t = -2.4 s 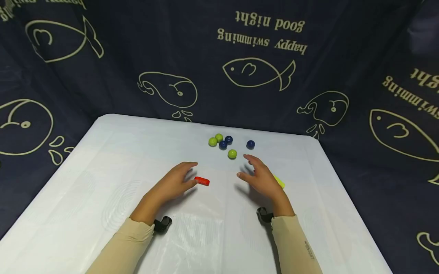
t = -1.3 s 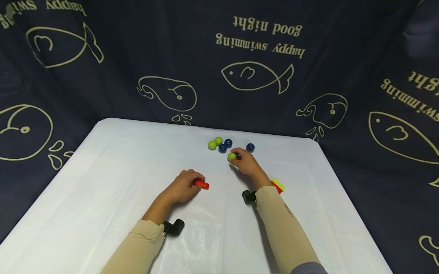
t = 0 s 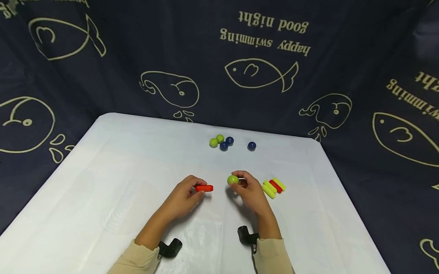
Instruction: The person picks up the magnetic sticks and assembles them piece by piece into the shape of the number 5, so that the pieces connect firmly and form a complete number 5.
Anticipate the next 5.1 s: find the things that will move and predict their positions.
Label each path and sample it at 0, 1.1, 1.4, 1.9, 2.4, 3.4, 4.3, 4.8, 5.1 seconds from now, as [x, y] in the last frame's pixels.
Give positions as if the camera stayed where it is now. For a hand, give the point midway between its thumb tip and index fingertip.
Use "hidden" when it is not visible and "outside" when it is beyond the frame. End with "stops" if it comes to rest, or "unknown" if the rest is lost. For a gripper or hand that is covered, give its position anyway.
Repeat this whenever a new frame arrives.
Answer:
red magnetic stick: [204, 188] [207, 189] [207, 189] [208, 189] [213, 187] stops
green magnetic ball: [233, 180] [221, 190] [221, 190] [223, 190] [226, 188] stops
blue magnetic ball: [224, 146] [224, 146] [224, 146] [224, 146] [224, 146] [224, 146] [225, 150] [217, 155] [201, 168]
left hand: [205, 191] [208, 191] [208, 191] [207, 192] [200, 186] [208, 152] [227, 150] [219, 156] [203, 169]
right hand: [231, 181] [218, 191] [218, 192] [220, 191] [224, 189] stops

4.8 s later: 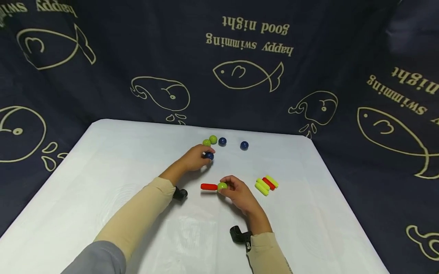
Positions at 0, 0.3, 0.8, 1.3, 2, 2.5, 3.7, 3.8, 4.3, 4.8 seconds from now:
blue magnetic ball: [209, 156] [193, 170] [190, 187] [193, 189] stops
left hand: [212, 157] [196, 171] [193, 188] stops

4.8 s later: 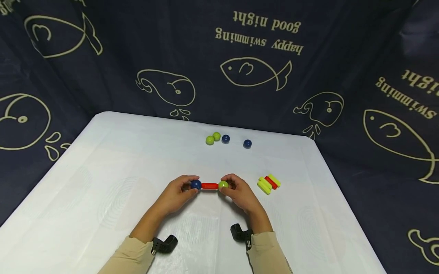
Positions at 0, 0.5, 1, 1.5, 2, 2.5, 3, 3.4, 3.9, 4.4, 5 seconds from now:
right hand: [221, 186] [221, 186] [221, 186] [221, 186] [221, 186] [221, 187] [222, 186] [227, 182] [260, 184] [262, 187] [260, 189]

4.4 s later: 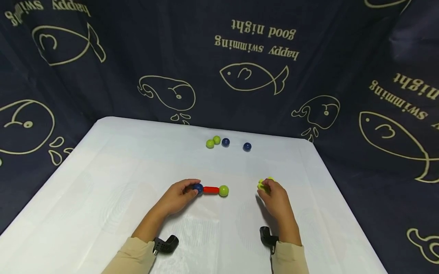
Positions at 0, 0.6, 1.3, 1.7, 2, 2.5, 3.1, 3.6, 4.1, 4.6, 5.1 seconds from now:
yellow magnetic stick: [262, 188] [261, 189] [258, 192] [256, 192] [255, 193] [252, 191] [240, 191] [225, 197] [213, 199] [201, 204] [200, 204]
right hand: [262, 189] [260, 191] [257, 193] [257, 193] [256, 194] [254, 192] [242, 190] [227, 195] [215, 198] [203, 202] [201, 202]

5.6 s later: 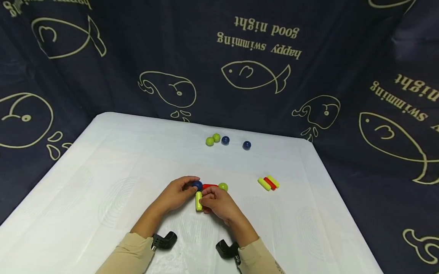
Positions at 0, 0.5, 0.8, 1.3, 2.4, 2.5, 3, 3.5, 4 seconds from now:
right hand: [199, 199] [199, 198] [199, 198] [199, 199] [199, 199] [200, 199] [223, 186] [255, 179] [262, 179]

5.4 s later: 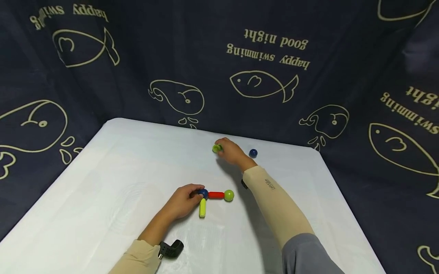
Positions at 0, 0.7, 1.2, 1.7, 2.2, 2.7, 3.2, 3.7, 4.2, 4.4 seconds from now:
green magnetic ball: [215, 148] [215, 151] [215, 154] [220, 156] [233, 160] [239, 181] [233, 197] [215, 214] [207, 225] [206, 225]
right hand: [217, 149] [215, 153] [214, 155] [218, 156] [233, 159] [240, 180] [232, 197] [216, 215] [207, 226] [205, 225]

